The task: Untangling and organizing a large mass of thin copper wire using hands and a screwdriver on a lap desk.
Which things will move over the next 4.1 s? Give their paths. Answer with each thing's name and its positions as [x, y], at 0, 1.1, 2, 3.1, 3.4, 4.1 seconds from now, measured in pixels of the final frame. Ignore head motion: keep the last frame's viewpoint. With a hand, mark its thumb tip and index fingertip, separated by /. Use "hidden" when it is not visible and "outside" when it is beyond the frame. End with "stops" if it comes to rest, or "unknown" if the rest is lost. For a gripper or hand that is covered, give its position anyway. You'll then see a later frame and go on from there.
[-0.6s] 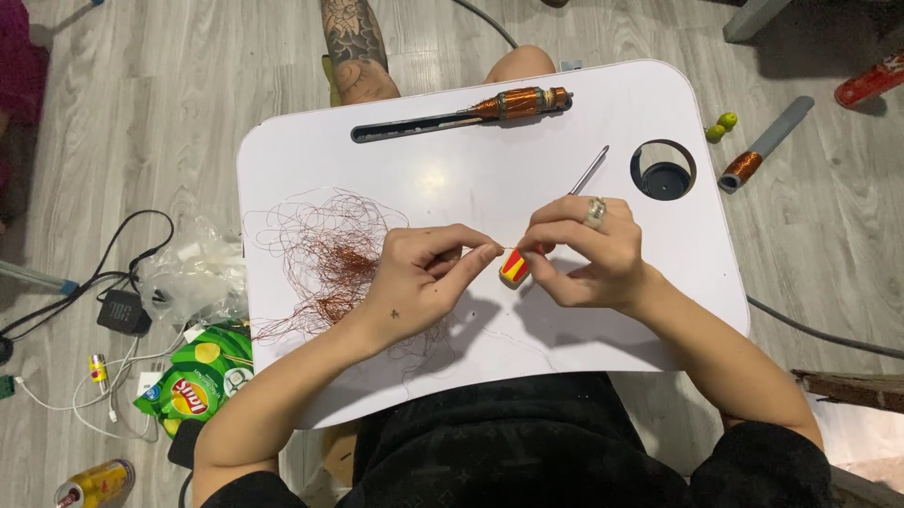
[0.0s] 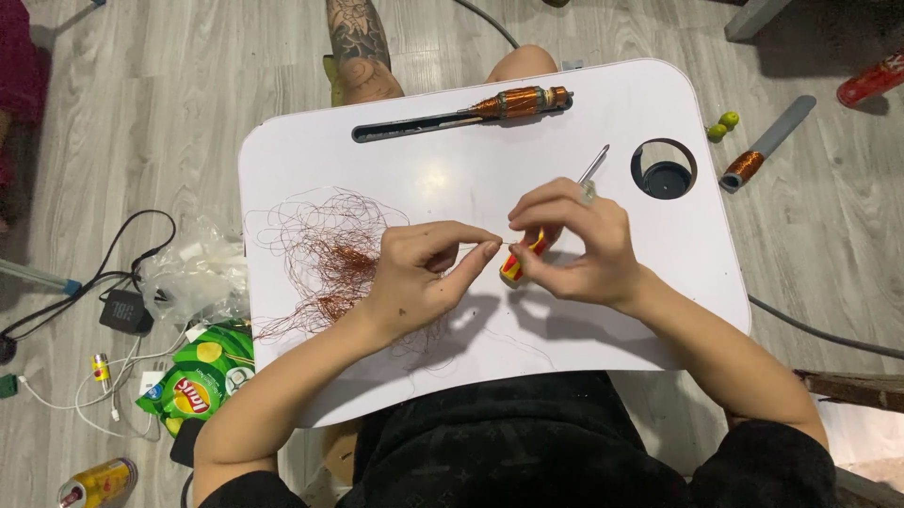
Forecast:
thin copper wire strand: [506, 244] [506, 254] [515, 254] [498, 241] [515, 223] [567, 187]
left hand: [493, 247]/[499, 248] [490, 248]/[498, 249] [497, 253]/[506, 256] [481, 241]/[490, 245] [474, 233]/[485, 243] [497, 280]/[505, 276]
right hand: [513, 244]/[512, 228] [524, 253]/[514, 260] [524, 247]/[523, 259] [523, 249]/[534, 249] [555, 218]/[554, 225] [634, 110]/[640, 113]

